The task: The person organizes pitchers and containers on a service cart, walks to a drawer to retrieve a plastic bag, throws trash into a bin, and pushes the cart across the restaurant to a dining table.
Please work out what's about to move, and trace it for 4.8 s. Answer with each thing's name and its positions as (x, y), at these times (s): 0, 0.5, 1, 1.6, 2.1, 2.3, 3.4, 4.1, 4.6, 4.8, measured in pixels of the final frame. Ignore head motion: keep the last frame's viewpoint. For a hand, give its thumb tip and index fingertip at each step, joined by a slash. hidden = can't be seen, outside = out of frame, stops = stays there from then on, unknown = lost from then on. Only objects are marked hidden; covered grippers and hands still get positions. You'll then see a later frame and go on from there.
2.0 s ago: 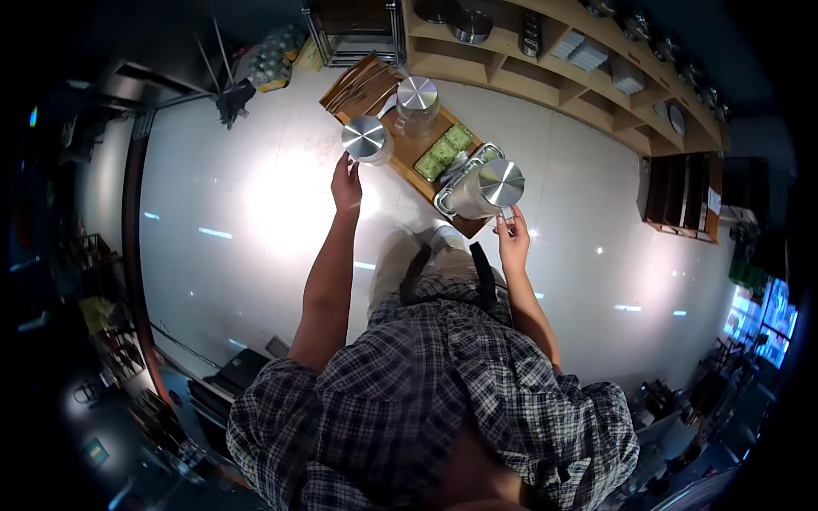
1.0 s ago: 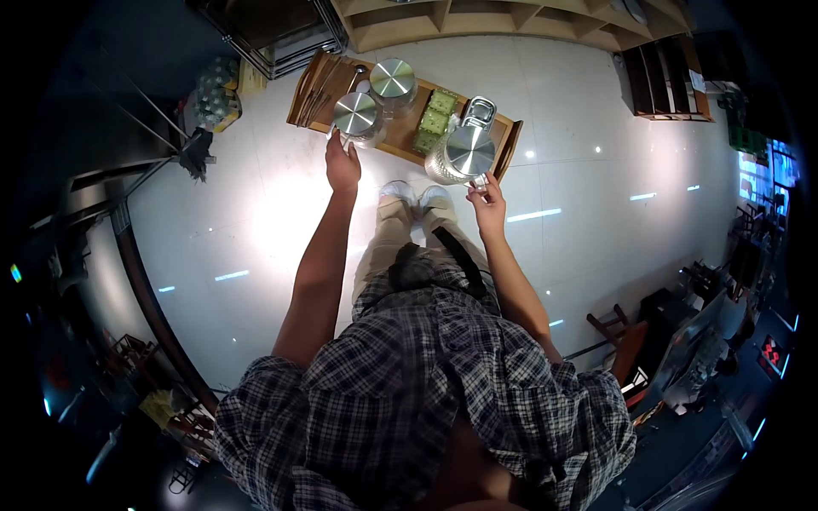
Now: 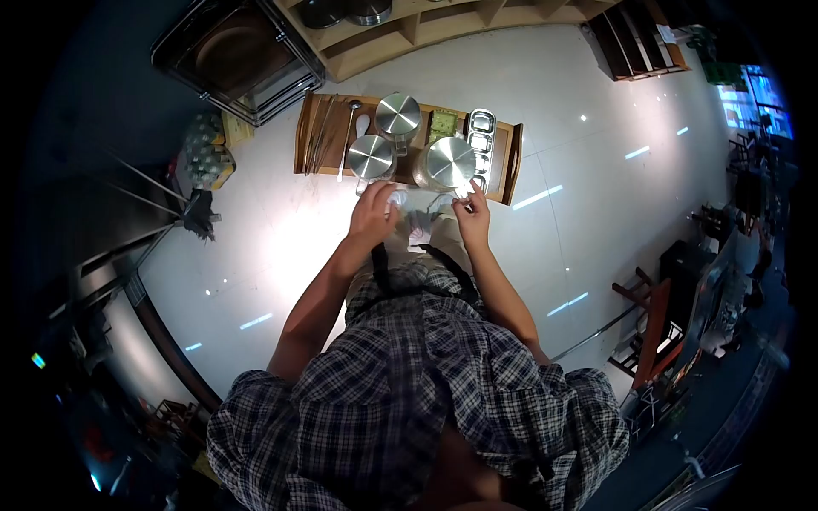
large clear pitcher with steel lid: (447, 165) (418, 144) (435, 184) (428, 179) (428, 182) (427, 184) (456, 154) (452, 133) stops
steel four-compartment condiment holder: (479, 147) (479, 147) (479, 147) (473, 146) (498, 155) (501, 155) stops
green three-compartment condiment box: (442, 133) (442, 133) (442, 133) (442, 133) (442, 133) (442, 133) (479, 146) (483, 146) (479, 153) (480, 153)
left hand: (396, 206)/(393, 182) (422, 169)/(415, 126) (439, 208)/(443, 161) (426, 213)/(415, 167) (424, 212)/(416, 168) (431, 216)/(417, 174) (455, 182)/(454, 138) (455, 161)/(448, 115) (392, 171)/(365, 139) (393, 169)/(367, 136)
right hand: (454, 202)/(459, 206) (434, 184)/(439, 183) (463, 207)/(457, 193) (455, 165)/(470, 146) (476, 170)/(495, 160) (473, 163)/(487, 148) (462, 166)/(455, 158) (470, 149)/(479, 130) (481, 152)/(495, 135) (450, 167)/(452, 162)

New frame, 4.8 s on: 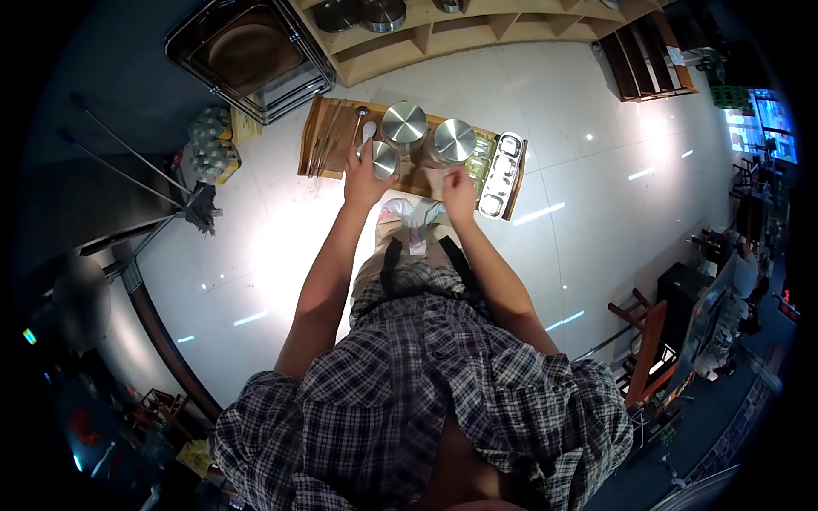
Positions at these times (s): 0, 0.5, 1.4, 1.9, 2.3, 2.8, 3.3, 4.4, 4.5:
small clear pitcher with steel lid: (381, 161) (386, 161) (368, 146) (362, 123) (403, 109) (392, 114) (395, 114) (394, 119) (306, 128)
clear pitcher with steel lid: (405, 125) (404, 126) (404, 134) (402, 166) (410, 167) stops
left hand: (393, 176)/(370, 142) (393, 174)/(373, 141) (378, 160)/(353, 126) (369, 133)/(346, 98) (409, 126)/(404, 85) (400, 127)/(394, 89) (402, 128)/(400, 90) (393, 121)/(399, 101) (394, 121)/(400, 102)
right hand: (449, 177)/(451, 172) (389, 139)/(408, 96) (409, 154)/(402, 111) (412, 186)/(395, 148) (416, 187)/(406, 145) (408, 181)/(405, 148) (414, 169)/(413, 153) (426, 179)/(420, 159) (426, 178)/(418, 159)

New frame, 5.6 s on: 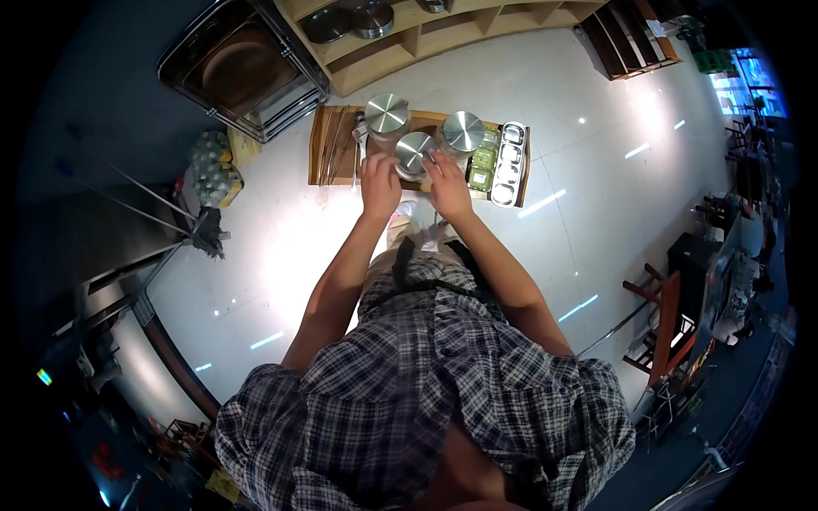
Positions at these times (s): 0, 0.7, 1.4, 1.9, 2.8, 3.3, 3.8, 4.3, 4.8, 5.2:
clear pitcher with steel lid: (414, 156) (321, 184) stops
steel four-compartment condiment holder: (509, 164) (456, 160) (424, 183) (430, 175) (436, 181) (443, 204) (452, 197) (467, 198) stops
wooden service cart: (422, 152) (422, 152) (422, 152) (422, 152) (422, 152) (422, 152) (422, 152) (395, 177) (392, 174) (417, 186)
left hand: (390, 172)/(396, 161) (411, 178)/(421, 163) (403, 212)/(404, 189) (452, 200)/(439, 186) (452, 192)/(444, 189) (457, 216)/(450, 212) (464, 217)/(455, 209) (468, 216)/(459, 205) (462, 210)/(462, 209) (482, 208)/(482, 207)
right hand: (436, 179)/(427, 162) (463, 183)/(462, 157) (456, 183)/(444, 173) (462, 171)/(450, 170) (453, 177)/(452, 177) (462, 202)/(460, 202) (481, 194)/(469, 190) (475, 194)/(464, 190) (465, 194)/(464, 194) (486, 192)/(483, 192)

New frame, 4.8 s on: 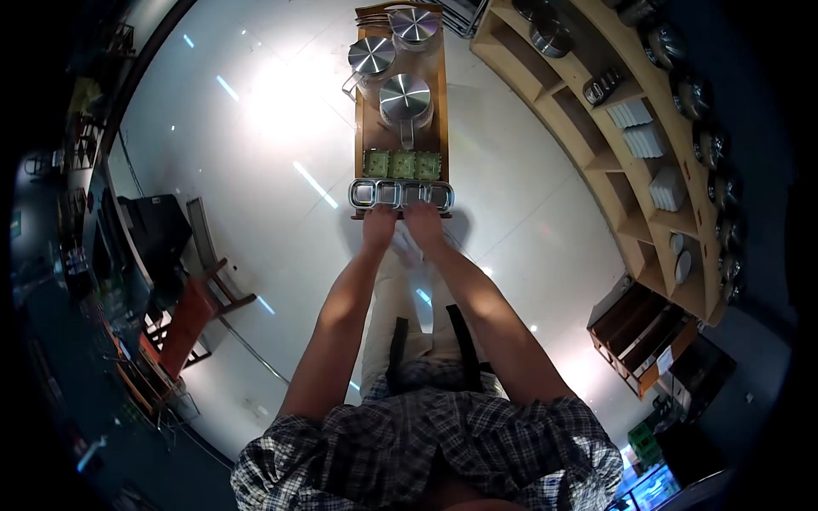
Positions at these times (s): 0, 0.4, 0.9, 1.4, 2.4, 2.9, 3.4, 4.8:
wooden service cart: (401, 112) (405, 131) (416, 160) (442, 204) (485, 302) (506, 352) (525, 387) (562, 435)
left hand: (392, 219)/(393, 219) (402, 241)/(402, 240) (424, 274)/(424, 274) (462, 313)/(463, 313) (501, 382)/(501, 382) (518, 412)/(518, 411) (534, 433)/(535, 431) (569, 458)/(568, 457)
right hand: (411, 217)/(411, 215) (421, 240)/(420, 237) (447, 271)/(444, 267) (480, 308)/(478, 305) (520, 377)/(518, 376) (532, 408)/(530, 406) (548, 427)/(546, 426) (577, 455)/(577, 454)

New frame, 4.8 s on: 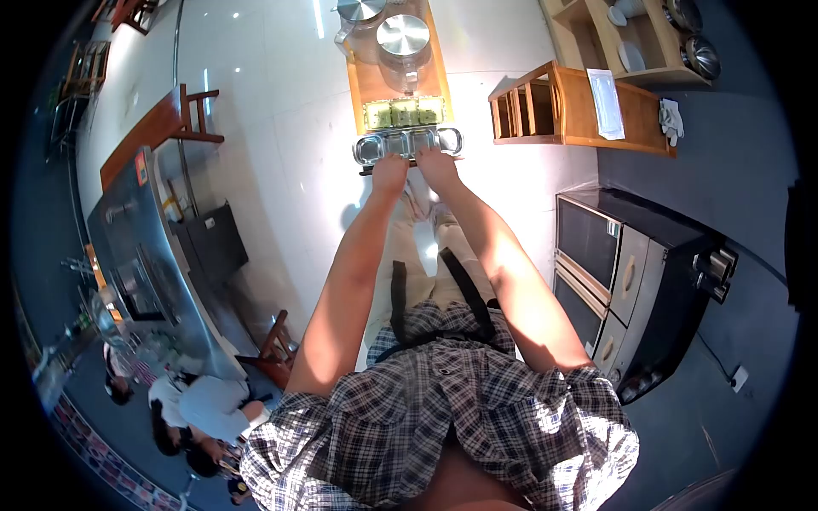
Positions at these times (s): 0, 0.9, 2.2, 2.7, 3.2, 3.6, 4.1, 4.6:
wooden service cart: (396, 70) (441, 192) (470, 266) (482, 258) stops
metal-front cabinet drawer: (608, 349) (608, 349) (608, 349) (608, 349) (608, 349) (581, 308) (582, 317) (582, 333)
left hand: (403, 166)/(403, 168) (450, 281)/(450, 278) (474, 335)/(473, 333) (524, 344)/(538, 338) (571, 355)/(585, 352) (571, 348)/(585, 343) (570, 348)/(586, 344) (569, 339)/(579, 332)
right hand: (423, 162)/(423, 159) (464, 263)/(462, 255) (489, 330)/(489, 328) (526, 345)/(527, 338) (575, 350)/(587, 346) (578, 341)/(591, 335) (572, 343)/(584, 338) (572, 359)/(586, 356)

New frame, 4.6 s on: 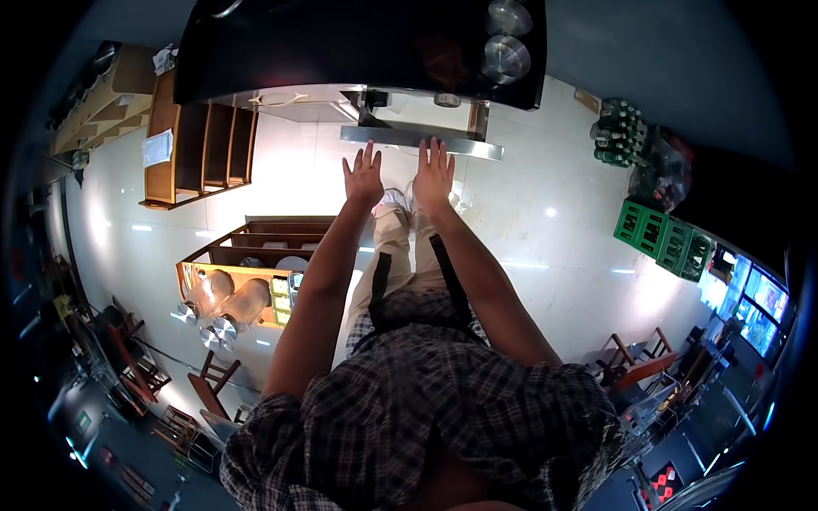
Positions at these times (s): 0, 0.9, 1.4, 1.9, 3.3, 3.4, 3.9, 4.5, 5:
metal-front cabinet drawer: (422, 125) (414, 159) stops
clear plastic bag: hidden (405, 107) (405, 107) (405, 107) (399, 123) (399, 122) (397, 128) (400, 138) (404, 141)
left hand: (374, 177)/(378, 153) (366, 203)/(371, 188) (378, 200)/(378, 190) (381, 197)/(378, 182) (377, 165)/(375, 161) (376, 165)/(376, 160) (373, 173)/(381, 156) (390, 169)/(400, 148) (397, 176)/(404, 167)
right hand: (424, 168)/(425, 142) (431, 216)/(423, 197) (431, 205)/(424, 196) (428, 197)/(422, 188) (416, 159)/(420, 144) (415, 156)/(420, 142) (418, 144)/(423, 124) (416, 178)/(414, 172) (420, 164)/(429, 155)

